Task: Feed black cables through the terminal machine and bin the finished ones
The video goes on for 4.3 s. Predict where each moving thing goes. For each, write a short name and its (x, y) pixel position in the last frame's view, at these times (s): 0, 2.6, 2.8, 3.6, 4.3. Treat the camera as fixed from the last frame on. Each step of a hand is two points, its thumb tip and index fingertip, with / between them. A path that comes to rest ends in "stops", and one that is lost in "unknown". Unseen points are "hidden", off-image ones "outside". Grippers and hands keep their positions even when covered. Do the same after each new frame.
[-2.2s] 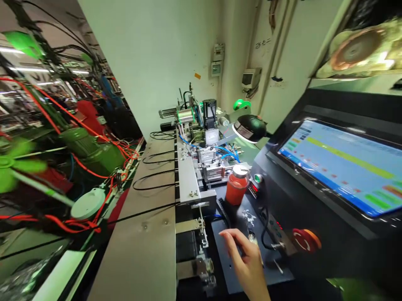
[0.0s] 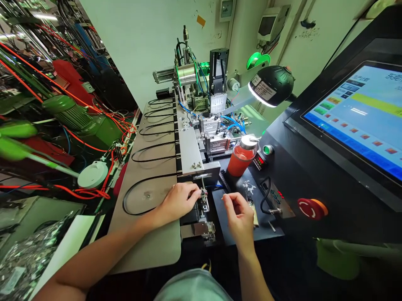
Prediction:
black cable: (124, 203) (122, 175) stops
black cable: hidden hidden (52, 297) (111, 224) (111, 225)
left hand: (199, 190)/(199, 200) (92, 213)/(90, 219) (102, 182)/(103, 185) (208, 205)/(207, 211) (211, 201)/(208, 208)

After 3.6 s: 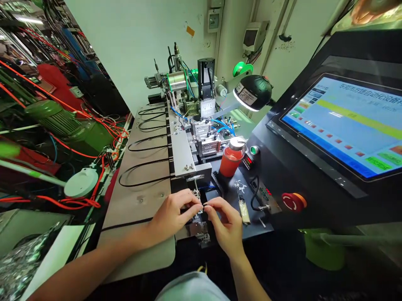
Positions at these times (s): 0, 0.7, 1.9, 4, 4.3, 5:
black cable: (104, 229) (103, 231) (104, 227) (122, 194) (103, 199) (114, 190)
left hand: (201, 205)/(200, 211) (203, 201)/(201, 208) (194, 192)/(193, 201) outside (29, 166)/(44, 161) (202, 212)/(200, 217)
right hand: (208, 206)/(206, 210) (209, 203)/(206, 211) (201, 188)/(205, 199) unknown

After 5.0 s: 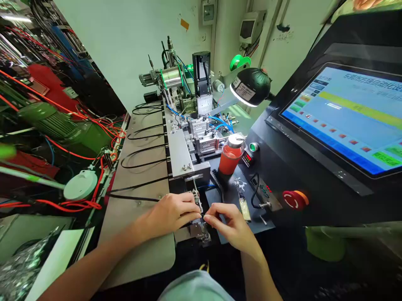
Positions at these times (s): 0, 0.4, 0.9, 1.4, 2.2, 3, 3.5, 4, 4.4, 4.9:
black cable: (110, 193) (120, 220) (111, 213) (113, 212) (106, 207) (107, 210) (115, 184) stops
left hand: (200, 213)/(199, 218) (204, 204)/(203, 213) (190, 192)/(190, 202) (191, 192)/(191, 201) (189, 199)/(195, 196) (152, 183)/(155, 182) (86, 239)/(79, 244) (104, 185)/(108, 189) (199, 201)/(199, 206) (200, 200)/(198, 209)
right hand: (203, 214)/(207, 225) (209, 205)/(205, 212) (221, 196)/(217, 203) (204, 190)/(205, 202) (202, 188)/(204, 201) unknown

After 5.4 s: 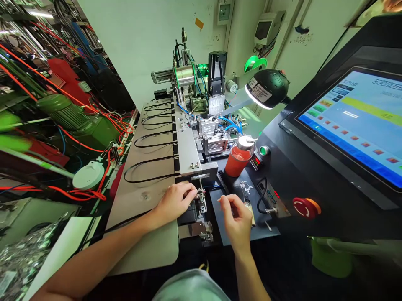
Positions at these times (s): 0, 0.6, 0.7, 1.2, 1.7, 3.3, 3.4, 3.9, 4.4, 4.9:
black cable: (106, 231) (107, 228) (107, 228) (107, 227) (108, 224) hidden (106, 188) (120, 204) (127, 210) (118, 205)
left hand: (196, 191)/(195, 200) (197, 190)/(198, 199) (198, 190)/(199, 199) (195, 197)/(203, 194) (191, 194)/(191, 197) unknown
right hand: (223, 198)/(219, 207) (212, 190)/(213, 201) (207, 188)/(210, 199) (205, 187)/(208, 199) (211, 197)/(202, 194) (233, 204)/(224, 211) (227, 205)/(219, 212) (213, 202)/(210, 205) (214, 204)/(212, 210) (227, 197)/(225, 206)

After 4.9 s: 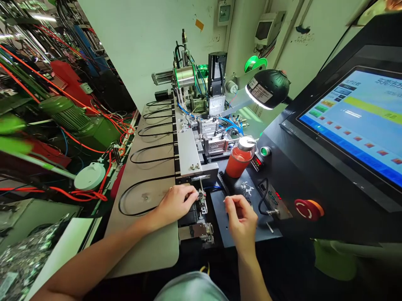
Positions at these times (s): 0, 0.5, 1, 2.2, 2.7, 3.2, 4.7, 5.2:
black cable: (119, 206) (120, 204) (116, 201) (116, 202) (125, 176) stops
left hand: (197, 192)/(197, 201) (197, 192)/(197, 201) (196, 196)/(204, 195) (171, 188)/(171, 187) (99, 218)/(94, 223) (92, 180)/(101, 178) (198, 192)/(197, 202) (199, 191)/(198, 200)
right hand: (228, 198)/(226, 207) (211, 190)/(212, 201) (207, 189)/(209, 200) unknown

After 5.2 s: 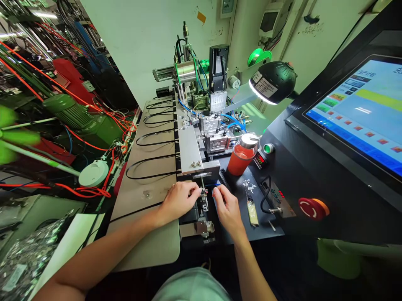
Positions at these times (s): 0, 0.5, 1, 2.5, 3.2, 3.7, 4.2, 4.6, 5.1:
black cable: (111, 221) (112, 217) (111, 210) (111, 210) (95, 203) (98, 194) (103, 180) (124, 197) (129, 210)
left hand: (199, 189)/(199, 198) (197, 193)/(203, 191) (195, 193)/(199, 192) (195, 192)/(194, 195) (162, 184)/(159, 193) unknown
right hand: (215, 189)/(216, 202) (208, 186)/(210, 197) (214, 187)/(209, 194) (216, 196)/(206, 194) (240, 207)/(234, 203) (235, 203)/(228, 203) (227, 207)/(220, 208) (219, 203)/(215, 207) (219, 204)/(214, 209)

